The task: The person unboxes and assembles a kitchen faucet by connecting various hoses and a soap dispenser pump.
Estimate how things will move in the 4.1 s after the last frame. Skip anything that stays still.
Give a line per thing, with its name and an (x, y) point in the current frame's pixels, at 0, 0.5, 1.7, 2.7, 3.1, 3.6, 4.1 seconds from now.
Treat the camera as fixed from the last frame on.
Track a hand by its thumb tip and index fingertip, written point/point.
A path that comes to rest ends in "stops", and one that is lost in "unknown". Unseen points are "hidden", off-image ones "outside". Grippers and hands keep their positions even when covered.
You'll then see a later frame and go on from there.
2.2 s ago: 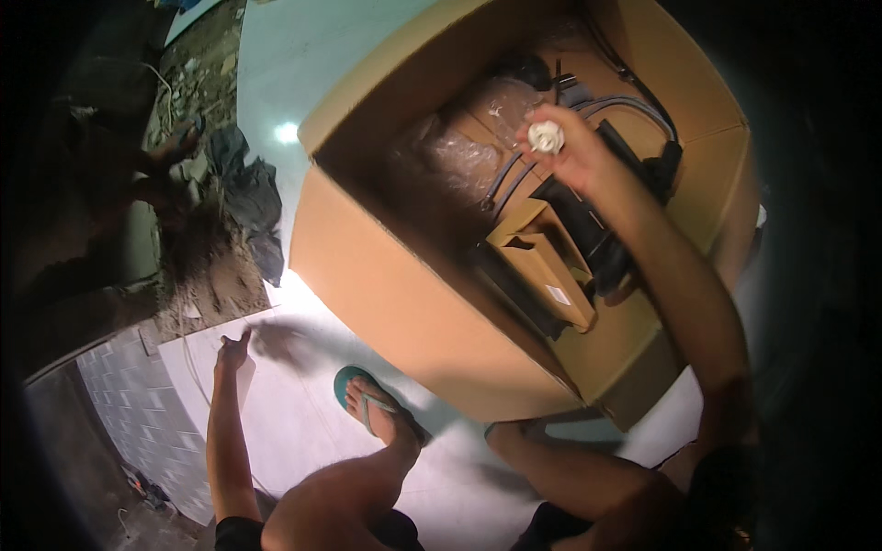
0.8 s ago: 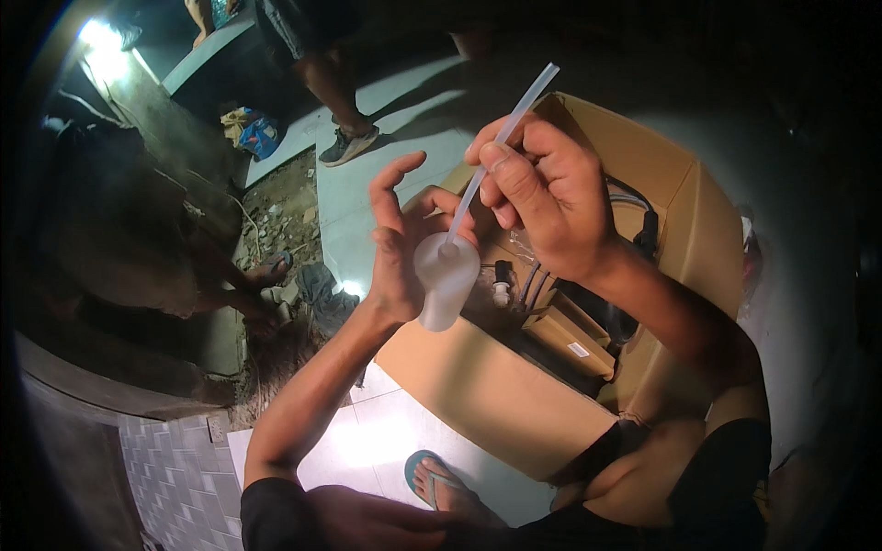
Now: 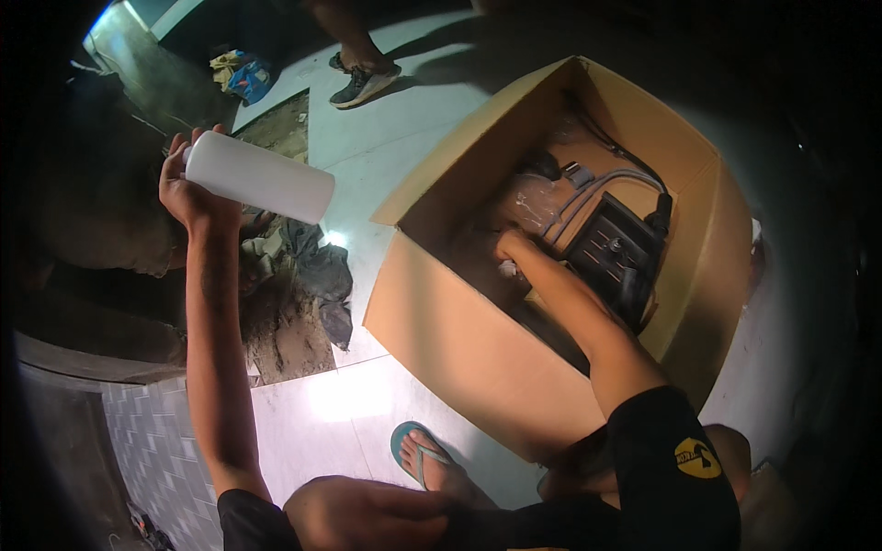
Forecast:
black and white soap dispenser pump: (507, 258) (528, 232) (655, 171) (584, 154) (589, 172) (607, 184) (602, 192)
translucent white soap bottle: (259, 178) (392, 261) (489, 248) stops
small clear plastic bag: (531, 196) (531, 196) (529, 203) (539, 269) (528, 206) (533, 183) (574, 292)
white plastic mounting nut: (507, 269) (529, 250) (642, 196) (551, 208) (529, 211) (540, 213) (550, 223)
left hand: (178, 142)/(185, 127) (453, 188)/(460, 187) (518, 187)/(520, 176) (525, 241)/(525, 233) (562, 238)/(530, 202) (576, 247)/(550, 198) (546, 186)/(573, 217)
right hand: (497, 253)/(507, 232) (525, 223)/(523, 189) (645, 182)/(653, 150) (574, 192)/(591, 111) (593, 203)/(621, 120) (619, 203)/(618, 141) (629, 213)/(628, 156)

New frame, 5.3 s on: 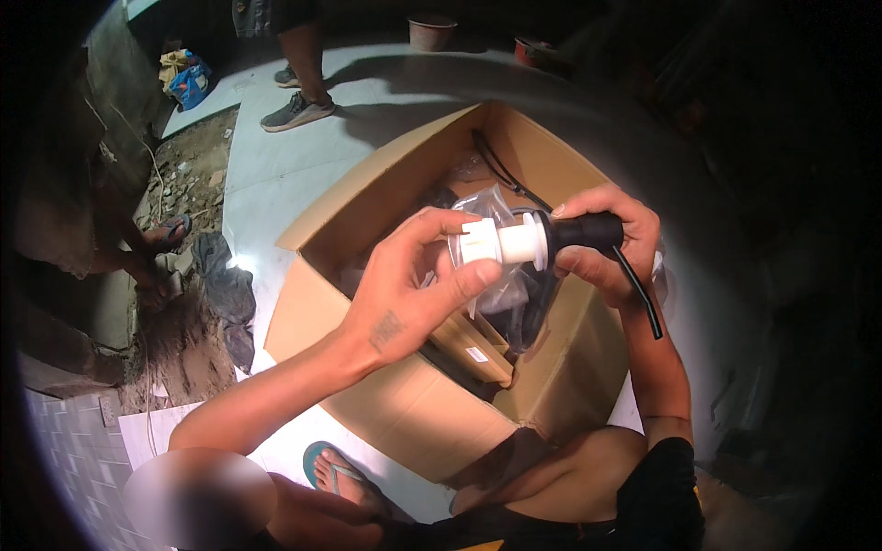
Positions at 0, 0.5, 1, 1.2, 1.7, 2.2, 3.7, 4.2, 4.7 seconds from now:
black and white soap dispenser pump: (551, 237) (557, 229) (543, 226) (543, 220) (544, 200) (515, 212) (493, 223) (474, 248) (484, 233)
small clear plastic bag: (491, 255) (443, 203) (449, 208) (428, 175) (447, 219) (428, 223) stops
white plastic mounting nut: (478, 244) (484, 241) (479, 236) (480, 228) (499, 205) (472, 223) (419, 283) (408, 258) (431, 235)
left hand: (487, 264)/(473, 241) (484, 266)/(454, 221) (474, 254)/(458, 209) (456, 262)/(445, 226) (440, 203)/(434, 212) (389, 159)/(424, 175) (405, 221)/(448, 245) (394, 235)/(425, 251) (434, 244)/(439, 236)
right hand: (556, 256)/(562, 217) (559, 253)/(564, 210) (556, 245)/(557, 207) (554, 240)/(556, 203) (550, 206)/(551, 188) (524, 218)/(524, 202) (503, 230)/(504, 212) (484, 256)/(488, 235) (490, 248)/(498, 221)

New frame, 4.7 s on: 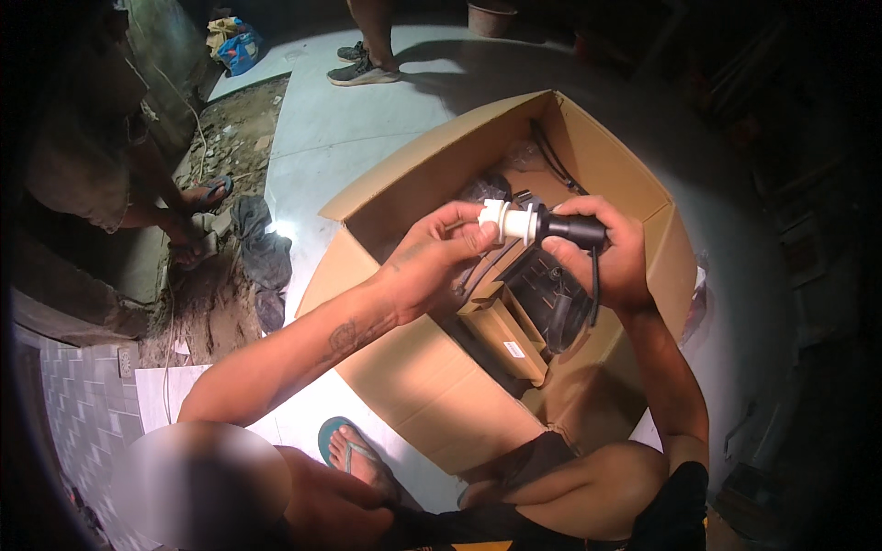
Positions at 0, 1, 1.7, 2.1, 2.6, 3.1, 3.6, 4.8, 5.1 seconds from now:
black and white soap dispenser pump: (547, 226) (560, 213) (554, 186) (558, 173) (539, 152) (515, 133) (508, 140) (625, 226) (574, 220)
small clear plastic bag: (475, 196) (475, 196) (475, 196) (475, 196) (475, 196) (475, 196) (475, 196) (471, 208) (504, 198)
white plastic mounting nut: (492, 220) (505, 211) (513, 183) (525, 170) (503, 153) (483, 136) (471, 146) (604, 207) (543, 216)
left hand: (495, 230)/(499, 223) (454, 210)/(488, 199) (417, 111)/(501, 143) (432, 126)/(478, 119) (459, 121)/(460, 101) (477, 133)/(464, 132) (481, 154)/(471, 126) (459, 210)/(455, 210) (500, 194)/(494, 185)
right hand: (552, 243)/(563, 216) (565, 234)/(578, 205) (559, 193)/(566, 181) (561, 176)/(565, 173) (547, 151)/(550, 154) (518, 125)/(523, 134) (519, 130)/(518, 140) (636, 222)/(625, 225) (587, 220)/(585, 215)

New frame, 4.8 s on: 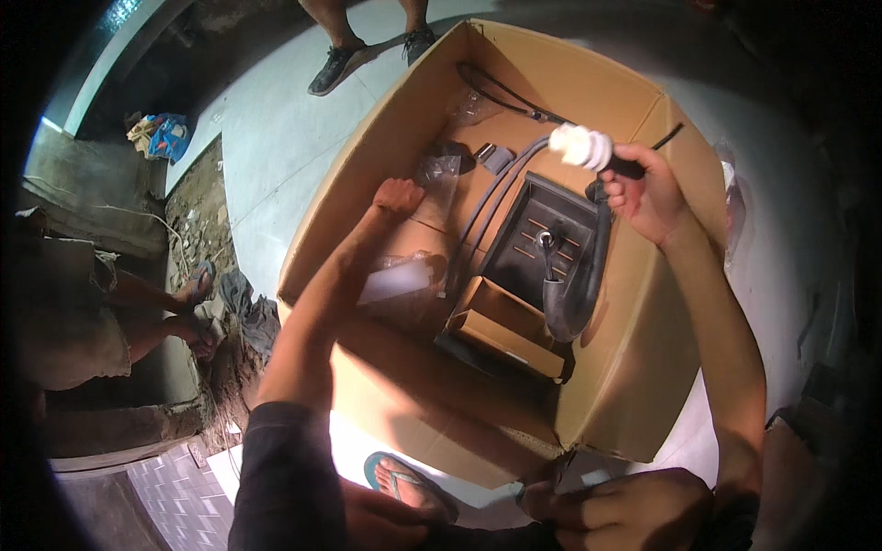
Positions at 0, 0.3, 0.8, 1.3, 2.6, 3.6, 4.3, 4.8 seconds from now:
black and white soap dispenser pump: (606, 157) (517, 190) (463, 252) (450, 344) hidden (270, 145) (354, 165) (356, 193)
small clear plastic bag: (434, 189) (440, 181) (428, 288) (408, 300) (169, 133) (318, 224) (355, 215) (362, 220)
white plastic mounting nut: (568, 142) (470, 205) (413, 273) (433, 381) hidden hidden hidden (340, 263)
left hand: (419, 200)/(417, 200) (425, 185)/(418, 174) (391, 266)/(390, 268) (389, 289)/(387, 283) (145, 170)/(122, 143) (330, 226)/(262, 107) (349, 229)/(302, 113) (390, 306)/(336, 156)
right hand: (619, 147)/(606, 155) (534, 185)/(532, 176) (492, 268)/(497, 221) (454, 346)/(395, 296) unknown

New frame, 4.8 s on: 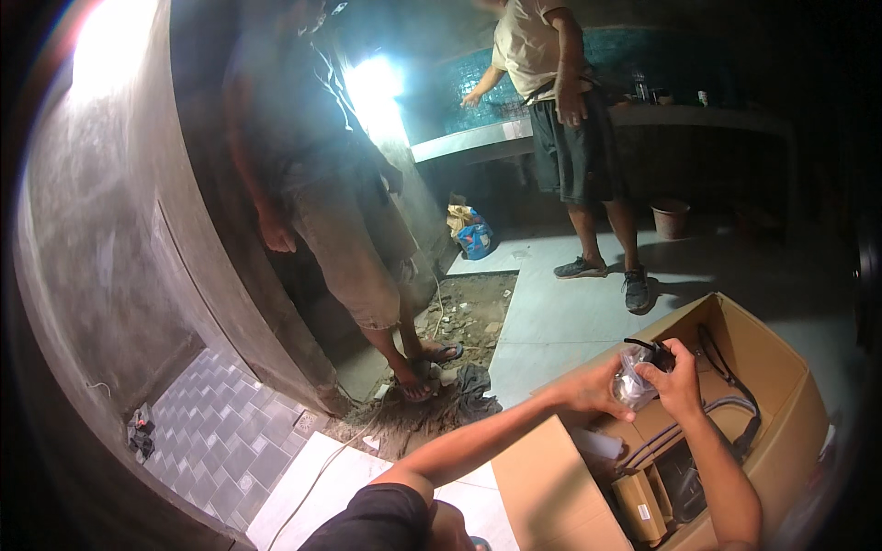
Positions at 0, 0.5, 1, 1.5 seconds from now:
black and white soap dispenser pump: (648, 365) (644, 358) (649, 371) (643, 385)
small clear plastic bag: (631, 382) (629, 363) (636, 372) (635, 385)
left hand: (630, 417)/(645, 347) (651, 389)/(644, 367) (627, 338)/(611, 343) (626, 346)/(603, 357)
right hand: (636, 366)/(653, 353) (652, 358)/(660, 349) (657, 354)/(665, 348) (658, 370)/(657, 370)

